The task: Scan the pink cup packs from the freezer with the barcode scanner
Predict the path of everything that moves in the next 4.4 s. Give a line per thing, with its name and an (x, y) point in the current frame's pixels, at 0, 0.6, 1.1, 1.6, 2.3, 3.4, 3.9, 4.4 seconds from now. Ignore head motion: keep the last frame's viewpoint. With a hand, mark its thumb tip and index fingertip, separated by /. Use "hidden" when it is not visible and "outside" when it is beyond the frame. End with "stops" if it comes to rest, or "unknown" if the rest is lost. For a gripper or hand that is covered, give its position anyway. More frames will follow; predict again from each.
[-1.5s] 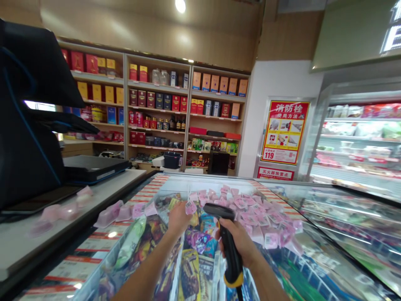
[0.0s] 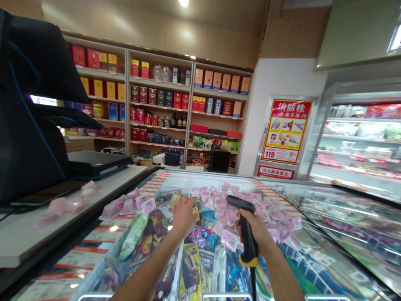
black and yellow barcode scanner: (246, 230) (248, 227) (229, 240) (232, 238) (248, 230) (233, 238) (232, 238) (237, 233)
pink cup pack: (148, 206) (148, 206) (148, 206) (148, 206) (141, 201) (142, 204) (142, 204) hidden
pink cup pack: hidden (216, 219) (190, 208) (174, 205) hidden (155, 207) (155, 207) (144, 199)
pink cup pack: hidden hidden hidden hidden (219, 217) hidden hidden (156, 202)
left hand: (193, 212)/(193, 200) (215, 211)/(213, 214) (184, 202)/(187, 204) (171, 199)/(169, 199) (160, 203)/(161, 197) unknown
right hand: (240, 209)/(239, 217) (243, 208)/(241, 215) (221, 219)/(218, 232) (225, 216)/(222, 226) (242, 210)/(239, 217) (227, 215)/(223, 229) (226, 215)/(222, 231) (232, 212)/(228, 221)

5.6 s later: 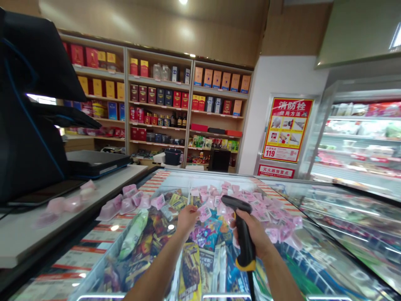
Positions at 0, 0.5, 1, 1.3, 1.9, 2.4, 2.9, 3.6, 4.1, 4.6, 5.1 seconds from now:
black and yellow barcode scanner: (243, 231) (231, 239) (232, 238) (240, 233) (254, 222) (246, 228) (215, 244) (184, 252) (193, 234) (182, 228) (133, 241)
pink cup pack: (204, 213) (184, 208) (166, 203) (162, 203) (160, 202) (160, 202) (160, 202) hidden hidden hidden hidden
pink cup pack: hidden hidden hidden hidden hidden (212, 210) (175, 206) (156, 206) stops
right hand: (237, 211)/(234, 218) (225, 216)/(221, 229) (226, 216)/(221, 230) (233, 212)/(231, 220) (248, 204)/(247, 211) (240, 208)/(238, 216) (207, 222)/(205, 235) (175, 231)/(173, 245) (185, 214)/(183, 224) unknown

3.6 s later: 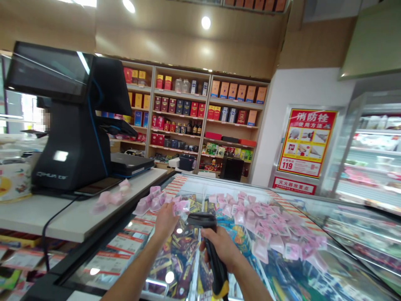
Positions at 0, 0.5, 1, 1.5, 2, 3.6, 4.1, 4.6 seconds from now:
black and yellow barcode scanner: (212, 249) (218, 236) (207, 229) (169, 233) (177, 246) (117, 233) (136, 237) (167, 245)
pink cup pack: hidden hidden hidden (239, 210) hidden (186, 209) (185, 214) hidden
left hand: (175, 214)/(176, 206) (165, 214)/(164, 202) (209, 211)/(214, 221) (176, 220)/(177, 233) (185, 235)/(183, 252) (127, 224)/(126, 234) (146, 230)/(146, 240) (174, 233)/(172, 253)
right hand: (204, 230)/(202, 242) (211, 216)/(209, 225) unknown

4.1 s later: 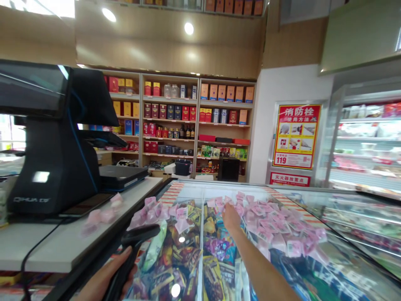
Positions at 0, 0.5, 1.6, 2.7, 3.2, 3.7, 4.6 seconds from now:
black and yellow barcode scanner: (128, 259) (164, 264) (167, 240) (176, 250) (186, 253) (182, 258) (141, 251)
pink cup pack: hidden (222, 213) (212, 217) hidden hidden hidden hidden
pink cup pack: hidden hidden hidden hidden (232, 210) (232, 213) (207, 218)
left hand: (140, 249)/(141, 260) (170, 249)/(170, 272) (176, 221)/(177, 232) (184, 233)/(184, 253) (193, 235)/(194, 251) (190, 239)/(191, 254) (152, 231)/(152, 245)
right hand: (224, 213)/(223, 208) (229, 210)/(227, 213) (214, 211)/(215, 210) (234, 212)/(237, 207) (234, 218)/(234, 211) (235, 221)/(234, 210) (209, 223)/(209, 213)

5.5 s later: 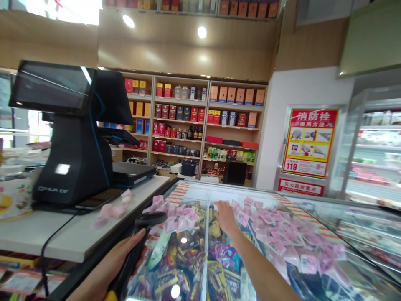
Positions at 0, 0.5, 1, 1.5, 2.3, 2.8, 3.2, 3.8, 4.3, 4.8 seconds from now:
black and yellow barcode scanner: (137, 247) (156, 247) (182, 267) (191, 270) (163, 256) (133, 259) (138, 256) (174, 256) (183, 258) (193, 263)
pink cup pack: hidden hidden (235, 222) (235, 225) (228, 224) (195, 222) (186, 223) hidden hidden hidden
pink cup pack: hidden hidden hidden hidden hidden hidden hidden (226, 215) (234, 221) (238, 225)
left hand: (148, 230)/(148, 249) (166, 233)/(164, 250) (192, 252)/(190, 272) (200, 253)/(197, 274) (178, 238)/(174, 254) (148, 242)/(146, 259) (150, 244)/(149, 257) (184, 242)/(181, 260) (190, 240)/(188, 261) (204, 243)/(201, 258)
right hand: (220, 212)/(214, 204) (223, 212)/(220, 210) (241, 217)/(234, 221) (242, 220)/(234, 222) (231, 219)/(230, 220) (201, 218)/(203, 210) (193, 209)/(193, 205) (228, 221)/(227, 214) (238, 229)/(237, 216) (243, 232)/(241, 217)

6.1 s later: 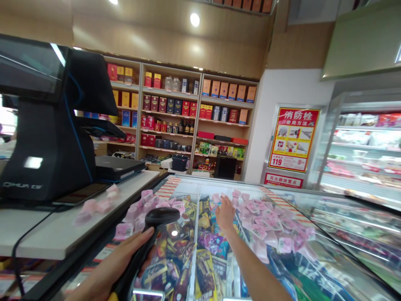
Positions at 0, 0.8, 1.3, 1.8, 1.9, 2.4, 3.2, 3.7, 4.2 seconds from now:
black and yellow barcode scanner: (147, 245) (181, 249) (181, 246) (138, 248) (135, 248) (153, 241) (169, 238) (178, 253) (164, 258)
pink cup pack: hidden (231, 215) (227, 216) (196, 217) (190, 215) (188, 211) hidden hidden hidden
pink cup pack: hidden hidden hidden hidden hidden (215, 198) (214, 205) (224, 214) (218, 216)
left hand: (157, 229)/(156, 246) (192, 226)/(187, 244) (190, 224)/(190, 238) (151, 227)/(151, 240) (148, 227)/(149, 238) (165, 222)/(163, 239) (179, 224)/(177, 241) (188, 234)/(182, 255) (175, 235)/(170, 255)
right hand: (220, 208)/(221, 197) (231, 215)/(232, 217) (227, 217)/(229, 219) (199, 214)/(200, 216) (194, 212)/(194, 214) (212, 205)/(211, 202) (217, 211)/(218, 200) (224, 219)/(226, 210) (218, 222)/(220, 214)

